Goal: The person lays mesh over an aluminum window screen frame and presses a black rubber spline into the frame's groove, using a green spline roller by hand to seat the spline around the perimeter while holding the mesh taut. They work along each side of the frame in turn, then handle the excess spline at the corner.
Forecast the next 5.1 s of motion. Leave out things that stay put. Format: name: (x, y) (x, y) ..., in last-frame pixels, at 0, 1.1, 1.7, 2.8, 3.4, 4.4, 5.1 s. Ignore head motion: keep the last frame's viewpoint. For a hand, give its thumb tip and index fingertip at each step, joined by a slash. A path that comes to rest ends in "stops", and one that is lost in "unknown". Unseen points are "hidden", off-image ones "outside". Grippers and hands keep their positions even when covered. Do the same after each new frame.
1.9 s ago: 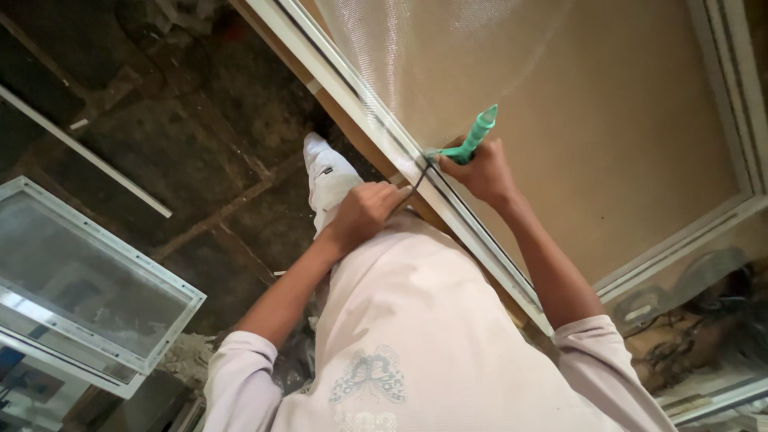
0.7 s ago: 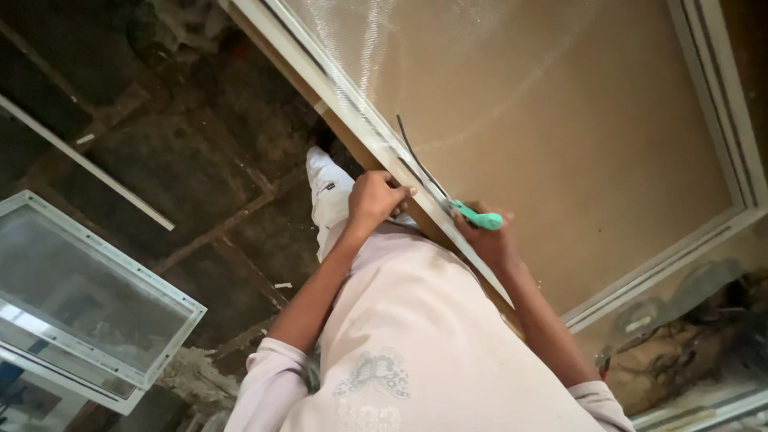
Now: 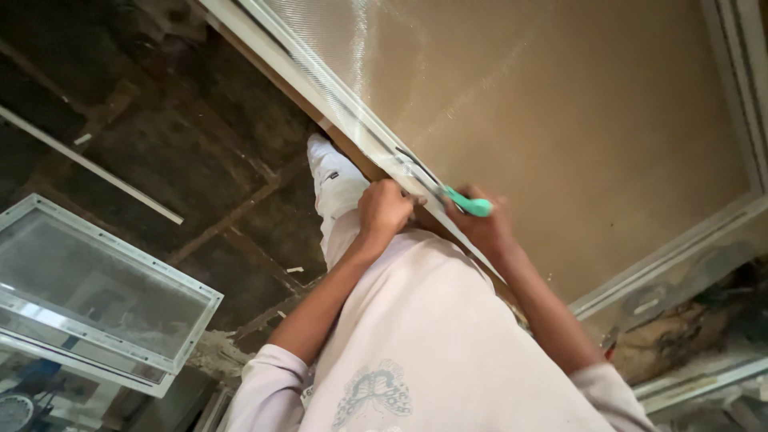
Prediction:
green spline roller: (467, 203) (432, 100) (443, 172) (423, 95) (433, 126) (403, 99) (517, 260)
black rubber spline piece: (420, 166) (398, 127) (410, 143) (392, 114) (401, 130) hidden (390, 144)
left hand: (422, 198)/(412, 202) (427, 193)/(416, 201) (428, 196)/(415, 194) (432, 191)/(421, 198) (429, 192)/(415, 198) (420, 179)/(404, 175) (397, 178)/(376, 175)
right hand: (445, 201)/(456, 199) (415, 134)/(422, 129) (421, 166)/(433, 164) (408, 122)/(419, 116) (407, 142)/(418, 139) (391, 122)/(410, 124) (497, 270)/(504, 272)

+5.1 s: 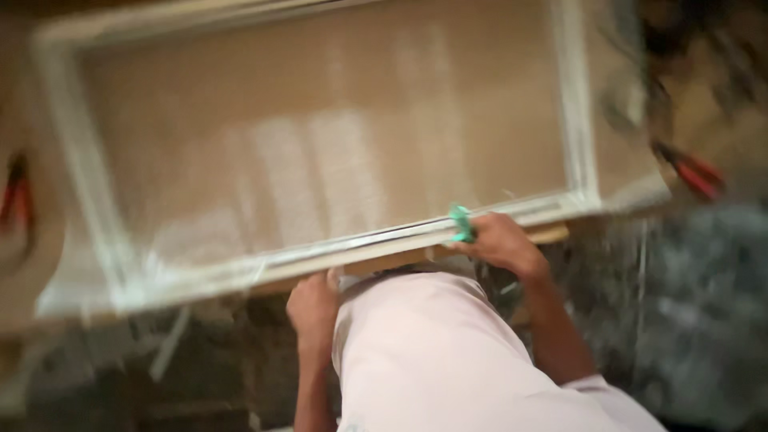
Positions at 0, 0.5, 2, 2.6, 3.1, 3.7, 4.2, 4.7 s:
green spline roller: (461, 223) (614, 235) (651, 311) (626, 234) (509, 219) (223, 289) (217, 256) (231, 276)
long black rubber spline: hidden hidden (541, 271) (269, 348) (203, 202) (74, 214) (69, 189) (109, 210)
left hand: (335, 272)/(328, 283) (489, 285)/(466, 278) (478, 261)/(470, 263) outside unknown
right hand: (452, 247)/(469, 239) (589, 244)/(586, 239) (624, 304)/(616, 292) (600, 263)/(576, 232) (489, 227)/(480, 219) (218, 288)/(205, 279) (199, 258)/(203, 249) (212, 278)/(218, 269)

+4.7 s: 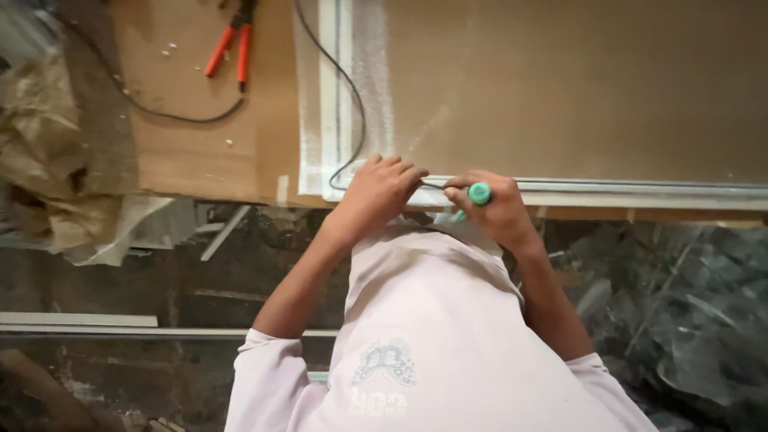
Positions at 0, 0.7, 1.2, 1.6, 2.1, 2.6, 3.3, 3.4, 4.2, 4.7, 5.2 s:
green spline roller: (474, 197) (590, 240) (547, 157) (500, 211) (615, 144) outside (757, 87) (754, 85) outside outside (521, 159)
long black rubber spline: (352, 90) (373, 152) (339, 155) (319, 125) (361, 123) (358, 119) (350, 118) (349, 118) (340, 110) (345, 113) (352, 130)
left hand: (418, 187)/(420, 175) (414, 210)/(419, 199) (289, 170)/(292, 164) (417, 152)/(425, 144) (455, 188)/(460, 177) (458, 179)/(456, 169) (445, 173)/(443, 165) (445, 172)/(443, 166) (451, 162)/(448, 156) (460, 166)/(460, 161) (439, 189)/(444, 175)
right hand: (452, 195)/(453, 186) (572, 268)/(554, 256) (520, 174)/(517, 164) (499, 222)/(495, 211) (604, 141)/(581, 151) outside (732, 76)/(739, 85) (730, 76)/(738, 83) outside outside (506, 178)/(505, 164)

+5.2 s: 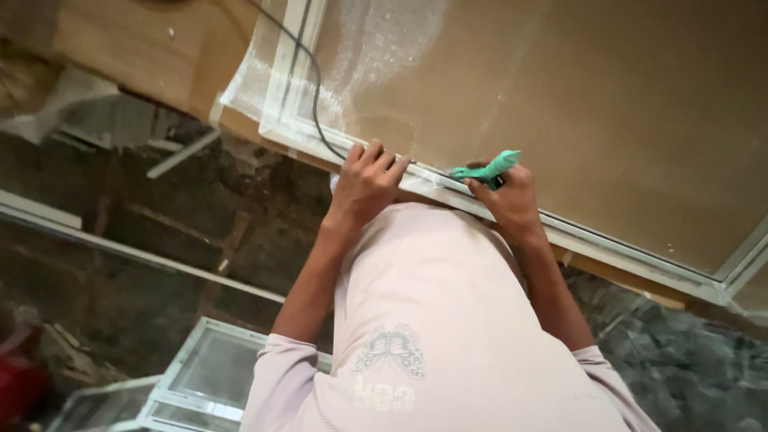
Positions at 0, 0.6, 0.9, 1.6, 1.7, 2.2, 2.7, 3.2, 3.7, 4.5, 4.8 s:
green spline roller: (488, 169) (461, 163) (454, 165) (470, 160) (456, 154) (498, 168) (475, 194) (474, 193) (470, 178) (475, 195) (472, 197)
long black rubber spline: (317, 72) (245, 112) (213, 130) (201, 156) (203, 151) (250, 125) (303, 95) (278, 107) (302, 100) (336, 91) (334, 91)
left hand: (393, 171)/(402, 158) (213, 144)/(207, 136) (213, 116)/(206, 113) (237, 91)/(219, 80) (240, 90)/(224, 79) (219, 105)/(201, 79) (405, 171)/(415, 166) (398, 164)/(396, 162) unknown
right hand: (466, 185)/(470, 170) (442, 178)/(445, 166) (436, 181)/(440, 169) (444, 178)/(449, 168) (436, 173)/(440, 164) (472, 190)/(476, 182) (456, 199)/(463, 191) (454, 199)/(460, 190) (448, 185)/(455, 176) (458, 199)/(466, 191) (457, 198)/(467, 191)

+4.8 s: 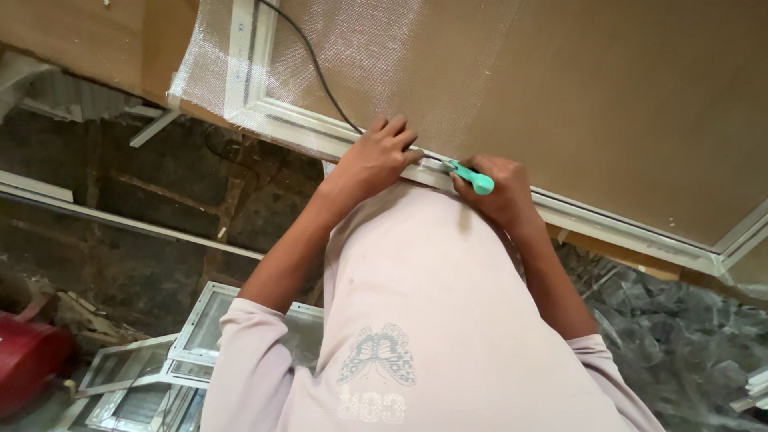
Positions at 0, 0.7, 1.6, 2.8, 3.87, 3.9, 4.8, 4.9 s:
green spline roller: (470, 178) (474, 179) (477, 179) (466, 183) (486, 182) (480, 179) (467, 170) (469, 165)
long black rubber spline: (316, 62) (308, 63) (322, 76) (336, 88) (339, 72) (338, 71) (331, 80) (328, 74)
left hand: (404, 162)/(416, 156) (394, 168)/(411, 154) (413, 174)/(412, 168) (419, 176)/(419, 171) (420, 170)/(427, 161) (419, 170)/(426, 159) (402, 158)/(418, 145) (399, 156)/(416, 142)

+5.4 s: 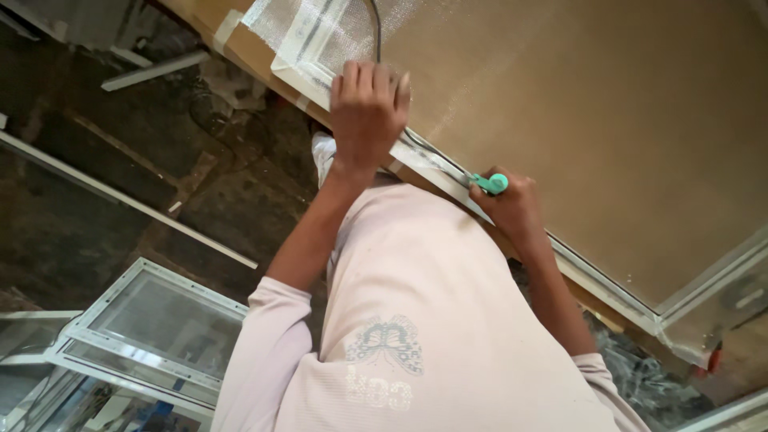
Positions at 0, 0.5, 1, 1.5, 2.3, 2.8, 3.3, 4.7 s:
green spline roller: (488, 184) (466, 173) (455, 169) (492, 185) (466, 119) (442, 111) (441, 104) (506, 197)
long black rubber spline: (378, 48) (394, 63) (409, 60) (406, 61) (342, 95) (345, 81) (341, 69) (347, 69)
left hand: (402, 87)/(388, 85) (408, 101)/(391, 99) (412, 90)/(402, 88) (412, 90)/(401, 90) (353, 168)/(348, 170) (369, 151)/(355, 131) (382, 149)/(365, 140) (367, 85)/(357, 97)
right hand: (470, 184)/(482, 182) (448, 172)/(460, 168) (438, 164)/(452, 161) (466, 183)/(479, 181) (438, 138)/(444, 133) (424, 136)/(429, 129) (426, 133)/(432, 125) (486, 196)/(503, 197)

